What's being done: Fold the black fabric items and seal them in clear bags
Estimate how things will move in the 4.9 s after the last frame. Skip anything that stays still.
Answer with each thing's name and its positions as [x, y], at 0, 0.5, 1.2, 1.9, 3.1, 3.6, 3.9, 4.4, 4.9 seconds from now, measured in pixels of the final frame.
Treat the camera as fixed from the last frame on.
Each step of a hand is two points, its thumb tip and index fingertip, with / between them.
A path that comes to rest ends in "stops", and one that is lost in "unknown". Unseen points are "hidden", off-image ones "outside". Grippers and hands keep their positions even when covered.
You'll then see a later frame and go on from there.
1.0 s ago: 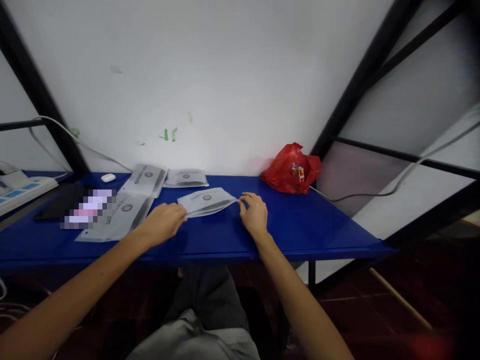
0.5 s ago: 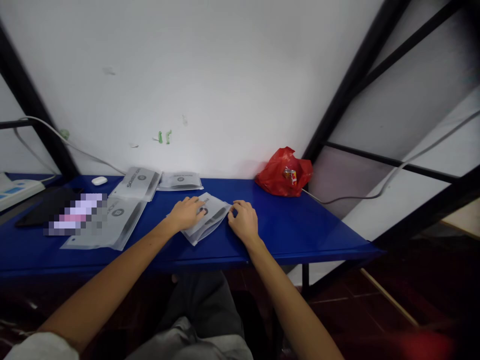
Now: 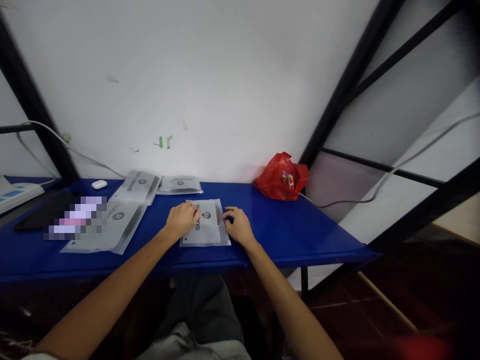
frosted clear zip bag with logo: [204, 222] [203, 221] [211, 231] [194, 224] [142, 216] stops
black fabric item: [206, 221] [205, 220] [214, 228] [224, 216] [215, 213] [215, 213] [213, 213] [208, 214] [201, 209]
left hand: [199, 210]/[196, 213] [195, 211]/[195, 213] [189, 208]/[189, 208] [164, 200]/[170, 204] [191, 214]/[189, 206] [190, 214]/[189, 206] [195, 213]/[201, 204] [224, 225]/[216, 217] [209, 215]/[208, 214]
right hand: [227, 220]/[221, 219] [220, 213]/[218, 216] [219, 222]/[214, 218] [234, 217]/[231, 211] [238, 213]/[240, 206] stops

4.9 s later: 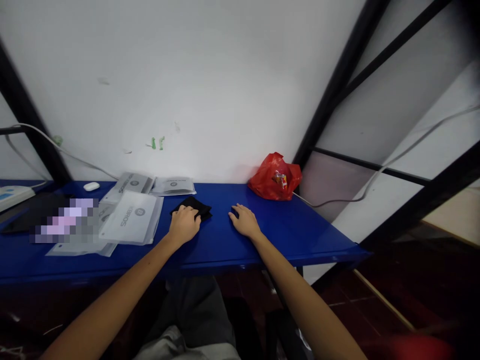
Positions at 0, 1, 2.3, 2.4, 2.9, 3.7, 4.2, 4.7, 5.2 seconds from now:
black fabric item: [193, 210] [192, 221] [206, 218] [206, 218] [206, 218] [206, 218] [205, 217] [200, 208] [201, 226]
left hand: [200, 216]/[200, 215] [182, 220]/[176, 216] [188, 227]/[189, 220] [186, 226]/[188, 220] [185, 225]/[188, 220] [185, 225]/[189, 221] [177, 213]/[177, 208] [172, 201]/[174, 202] [185, 238]/[183, 232]
right hand: [230, 213]/[232, 207] [228, 210]/[225, 208] [237, 219]/[236, 215] [238, 219]/[237, 216] [236, 219]/[236, 216] [231, 219]/[231, 211] [222, 217]/[223, 214] [232, 212]/[229, 214] [214, 225]/[213, 215]

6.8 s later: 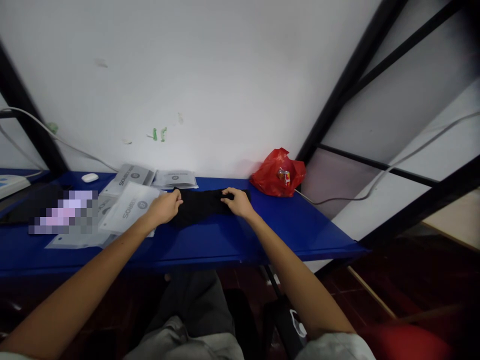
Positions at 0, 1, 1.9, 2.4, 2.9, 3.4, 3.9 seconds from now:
black fabric item: [203, 205] [206, 216] stops
left hand: [180, 201]/[180, 203] [189, 216]/[184, 205] [185, 215]/[183, 206] [185, 214]/[184, 206] [187, 214]/[186, 205] [191, 214]/[194, 212] [183, 246]/[189, 220]
right hand: [223, 200]/[221, 197] [223, 211]/[226, 203] [226, 209]/[227, 202] [227, 210]/[227, 203] [228, 209]/[228, 203] [228, 208]/[229, 200] [236, 237]/[229, 226]

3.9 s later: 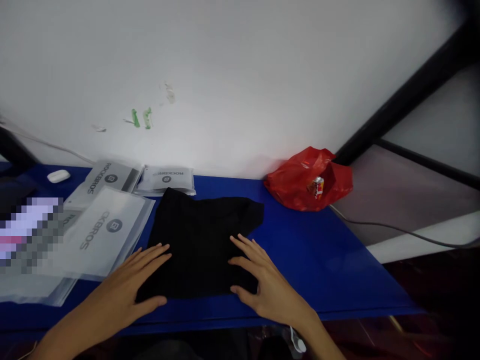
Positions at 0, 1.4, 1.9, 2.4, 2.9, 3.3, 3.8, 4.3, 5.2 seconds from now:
black fabric item: [203, 244] [197, 250] [200, 242] [200, 241] [194, 252] [204, 243] [206, 238] [198, 244] [193, 246]
left hand: [162, 295]/[173, 253] [136, 288]/[147, 273] [153, 241]/[161, 232] [150, 272]/[162, 262] [145, 254]/[152, 248] [172, 242]/[174, 221] [165, 244]/[165, 230] [148, 243]/[145, 243] [174, 238]/[173, 222]
right hand: [236, 287]/[228, 266] [241, 285]/[243, 294] [231, 242]/[233, 239] [242, 269]/[230, 257] [237, 251]/[233, 253] [207, 253]/[203, 228] [232, 235]/[232, 217] [239, 220]/[236, 213] [194, 263]/[189, 236]

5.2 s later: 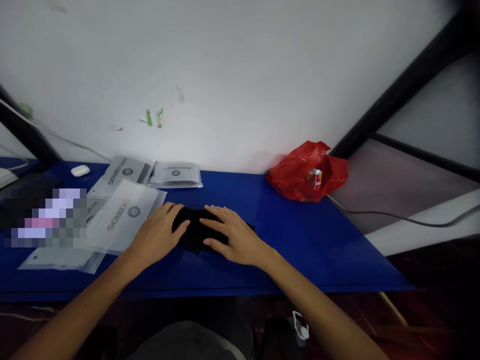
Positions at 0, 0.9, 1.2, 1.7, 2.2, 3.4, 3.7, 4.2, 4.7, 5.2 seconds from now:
frosted clear zip bag with logo: [126, 217] [126, 217] [126, 217] [126, 217] [126, 217] [126, 217] [123, 216] [131, 217] [190, 208] [199, 215]
black fabric item: [203, 228] [193, 218] [193, 218] [194, 218] [191, 215] [198, 225] [201, 219] [225, 218] [264, 232] [264, 232]
left hand: [187, 220]/[185, 208] [172, 208]/[171, 206] [212, 234]/[211, 226] [185, 234]/[188, 209] [172, 223]/[182, 215] [160, 222]/[158, 212] [154, 224]/[149, 217] [153, 229]/[155, 234] [181, 219]/[188, 222] [176, 222]/[181, 221]
right hand: [206, 240]/[200, 218] [249, 210]/[244, 205] [248, 212]/[244, 208] [222, 231]/[217, 209] [209, 212]/[196, 204] [185, 236]/[186, 212] [190, 227]/[188, 207] [207, 221]/[209, 203] [227, 241]/[218, 225] [206, 228]/[195, 211]

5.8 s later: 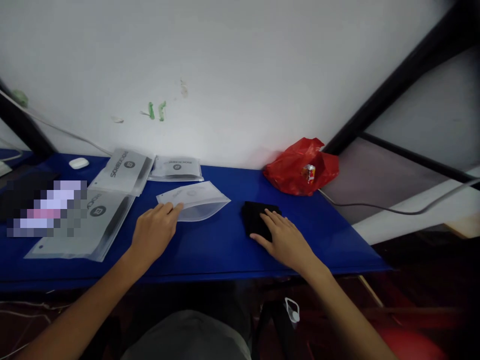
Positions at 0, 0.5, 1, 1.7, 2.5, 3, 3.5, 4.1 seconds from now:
frosted clear zip bag with logo: [193, 200] [197, 199] [198, 199] [196, 199] [197, 198] [206, 213] [204, 209] [204, 210]
black fabric item: [262, 221] [260, 217] [257, 215] [229, 229] [210, 222] [207, 223] [206, 218] [204, 211]
left hand: [172, 213]/[182, 206] [178, 213]/[185, 206] [181, 212]/[186, 207] [181, 209]/[187, 208] [201, 211]/[204, 214] [206, 222]/[215, 223] [189, 222]/[201, 217] [189, 223]/[201, 217]
right hand: [252, 232]/[259, 214] [260, 230]/[257, 205] [271, 226]/[254, 205] [240, 229]/[225, 212] [217, 222]/[202, 211] [208, 218]/[197, 213] unknown

